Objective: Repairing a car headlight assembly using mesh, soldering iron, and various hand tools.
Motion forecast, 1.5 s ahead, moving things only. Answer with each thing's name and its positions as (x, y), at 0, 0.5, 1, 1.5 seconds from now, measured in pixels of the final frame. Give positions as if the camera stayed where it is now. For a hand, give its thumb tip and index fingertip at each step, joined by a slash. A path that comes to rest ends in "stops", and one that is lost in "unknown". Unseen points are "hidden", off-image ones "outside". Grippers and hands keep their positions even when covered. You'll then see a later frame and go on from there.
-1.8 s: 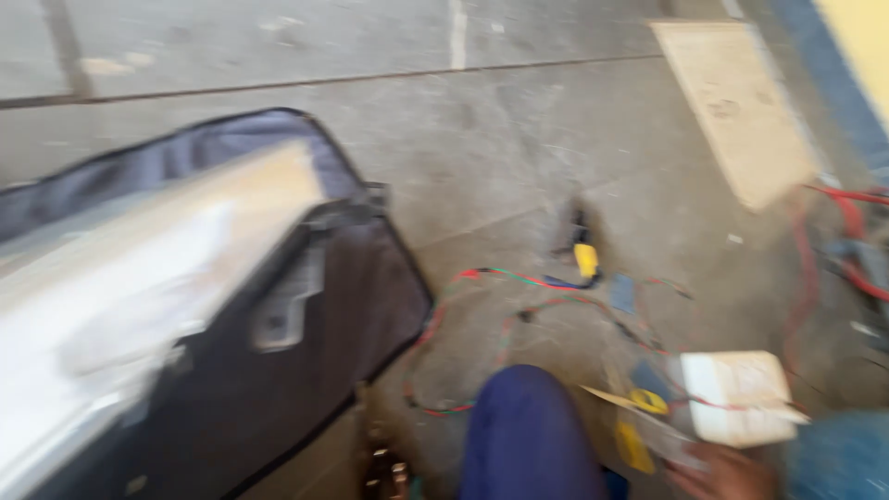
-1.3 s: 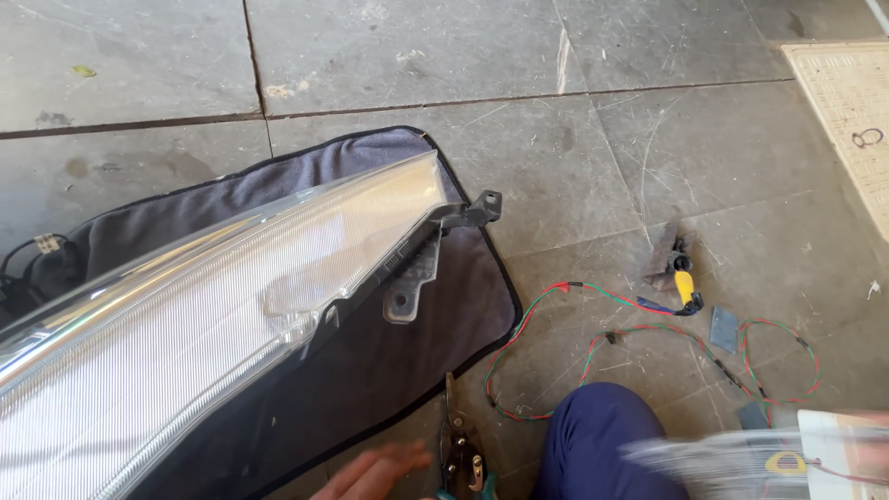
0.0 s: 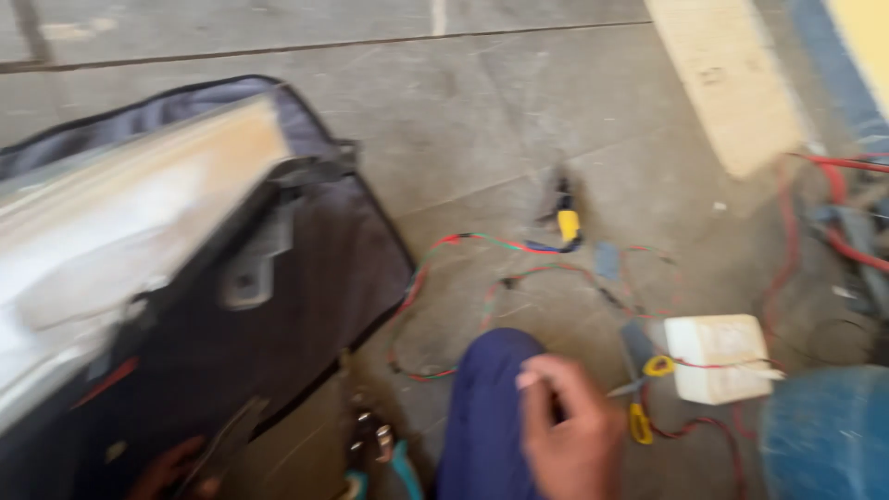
yellow-handled scissors: (640, 389) (627, 383) (523, 380) (314, 375)
wire mesh strip: (222, 444) (222, 457) (226, 414) (211, 411)
left hand: (211, 467)/(199, 440) (201, 470)/(223, 451) (215, 437)/(206, 410) (183, 499)/(164, 442)
right hand: (531, 379)/(534, 367) (620, 417)/(615, 363) (612, 346)/(615, 335) (320, 389)/(327, 366)

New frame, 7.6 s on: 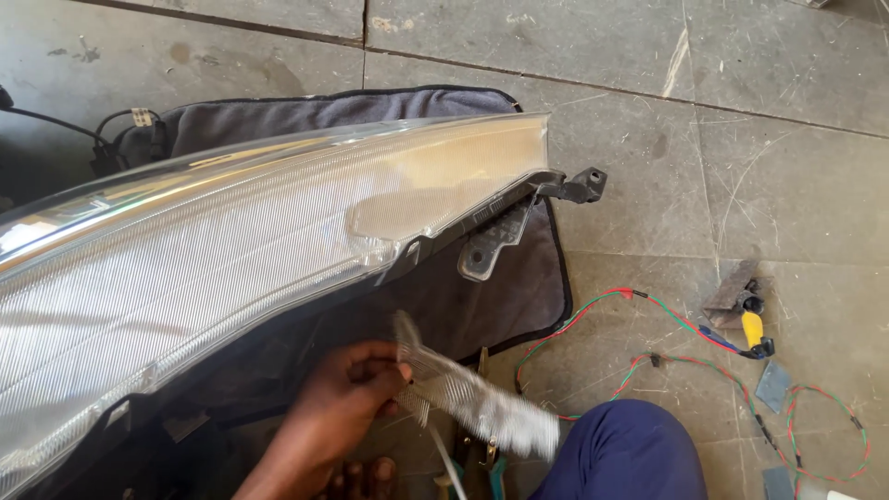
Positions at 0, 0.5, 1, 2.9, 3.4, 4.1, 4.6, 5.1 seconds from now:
yellow-handled scissors: hidden (479, 476) (488, 480) outside (697, 490) (510, 454) (447, 474) (445, 470)
wire mesh strip: (479, 397) (472, 343) (507, 380) (677, 481) (704, 474) (739, 464) stops
small wire mesh piece: hidden hidden (492, 429) outside hidden hidden (425, 391) (435, 402)
left hand: (416, 374)/(411, 369) (435, 386)/(423, 378) (464, 416)/(457, 387) outside/(594, 449) (434, 434)/(449, 403) (429, 410)/(425, 396) (414, 393)/(413, 383) (421, 404)/(422, 399)

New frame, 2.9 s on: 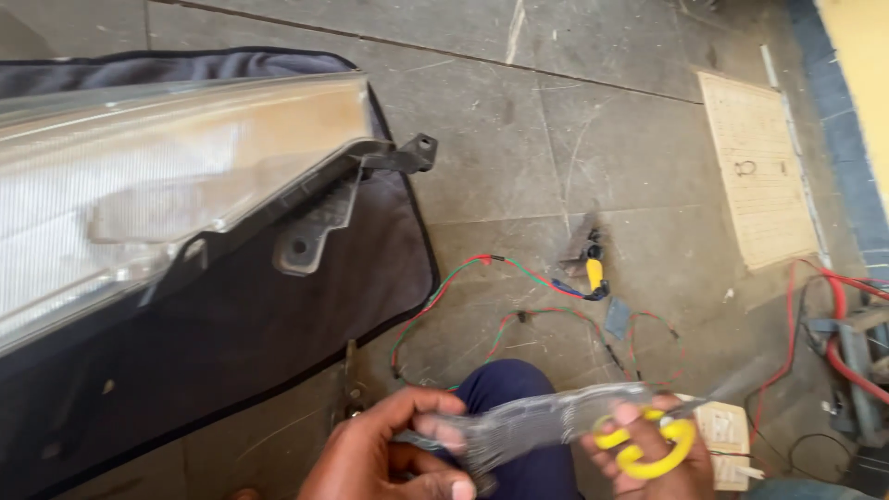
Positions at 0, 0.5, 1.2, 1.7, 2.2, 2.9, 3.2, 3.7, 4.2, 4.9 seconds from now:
yellow-handled scissors: (664, 421) (553, 426) (376, 435) (307, 473) (295, 472) (300, 477) (298, 494) (244, 467) stops
wire mesh strip: (535, 422) (558, 410) (587, 395) stops
small wire mesh piece: (476, 485) hidden hidden (271, 388) (282, 398) (278, 410) (263, 410) (235, 409) (274, 406) (284, 411)
left hand: (456, 483)/(452, 412) (293, 432)/(309, 393) (281, 407)/(276, 392) (255, 393)/(257, 381) (263, 404)/(268, 397) (264, 412)/(270, 407) (237, 430)/(242, 425) (216, 423)/(225, 401) (257, 417)/(255, 396) (269, 417)/(272, 389)

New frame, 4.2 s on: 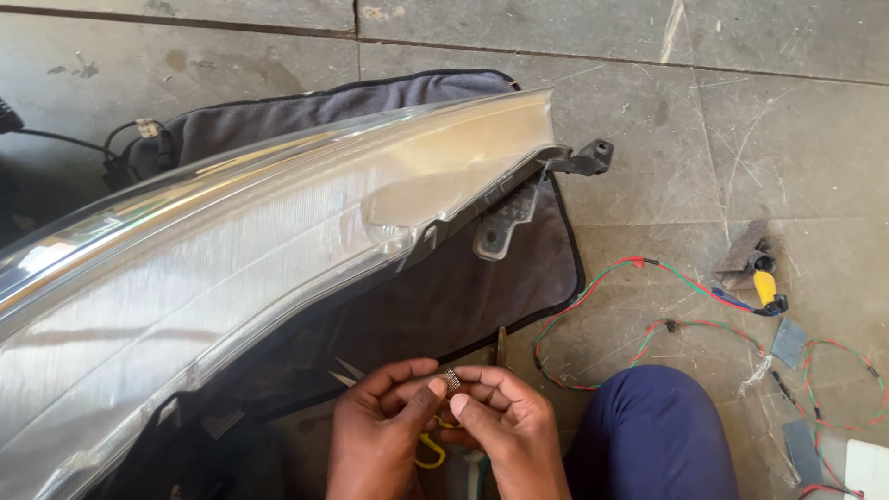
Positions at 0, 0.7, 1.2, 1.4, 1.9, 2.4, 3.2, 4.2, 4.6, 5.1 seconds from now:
small wire mesh piece: (450, 379) (468, 382) (470, 377) (470, 378) (474, 374) (477, 367) (488, 347) (493, 321) (530, 204) (523, 194)
left hand: (438, 386)/(433, 369) (464, 383)/(461, 361) (467, 381)/(462, 360) (465, 384)/(462, 361) (458, 396)/(466, 357) (462, 394)/(473, 354) (452, 384)/(481, 335) (471, 354)/(477, 291) (521, 199)/(532, 137) (511, 194)/(520, 140)
right hand: (456, 401)/(450, 374) (478, 394)/(468, 380) (481, 386)/(468, 378) (481, 387)/(471, 381) (479, 385)/(473, 378) (475, 373)/(473, 371) (484, 357)/(484, 350) (498, 334)/(504, 315) (528, 212)/(538, 214) (522, 203)/(526, 205)

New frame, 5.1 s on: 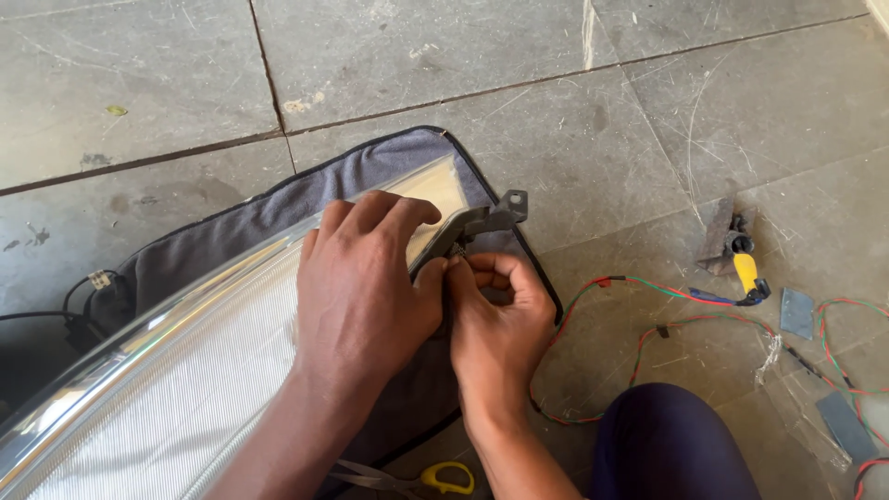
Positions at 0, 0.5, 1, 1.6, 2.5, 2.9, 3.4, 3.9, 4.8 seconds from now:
left hand: (435, 263)/(429, 212) (440, 263)/(427, 207) (445, 257)/(424, 201) (426, 269)/(405, 210) (440, 256)/(431, 199) (437, 253)/(434, 192) (446, 256)/(451, 236) (444, 261)/(446, 225) (427, 293)/(422, 250)
right hand: (458, 261)/(463, 261) (468, 289)/(471, 255) (481, 320)/(468, 257) (470, 317)/(456, 251) (477, 325)/(475, 246) (486, 315)/(470, 239) (474, 323)/(472, 242) (463, 337)/(468, 261) (467, 336)/(470, 258)

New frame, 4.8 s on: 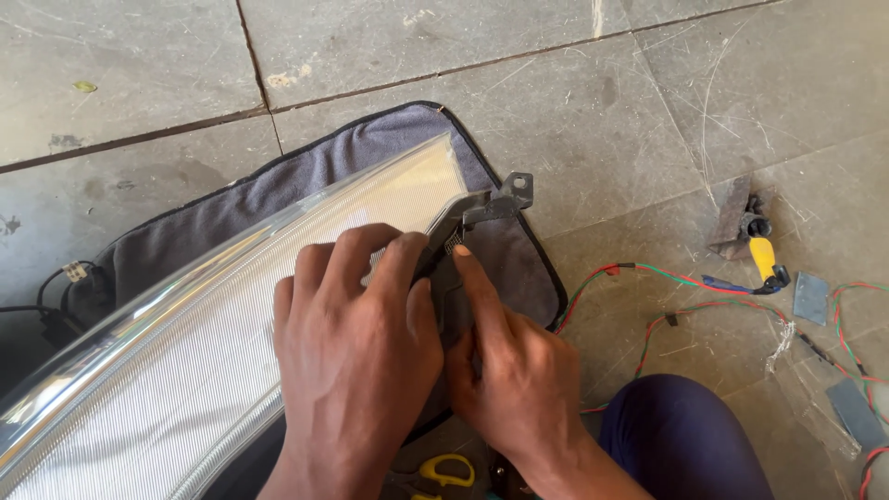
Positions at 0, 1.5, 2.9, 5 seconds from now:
yellow-handled soldering iron: (761, 253) (789, 265) (488, 384) hidden
car headlight assembly: (213, 350) (213, 350) (261, 353) (338, 294)
left hand: (422, 288)/(416, 241) (266, 314)/(238, 261) (236, 326)/(184, 227) (435, 188)/(418, 159)
right hand: (467, 330)/(470, 248) (782, 267)/(772, 274) (493, 383)/(469, 417) unknown

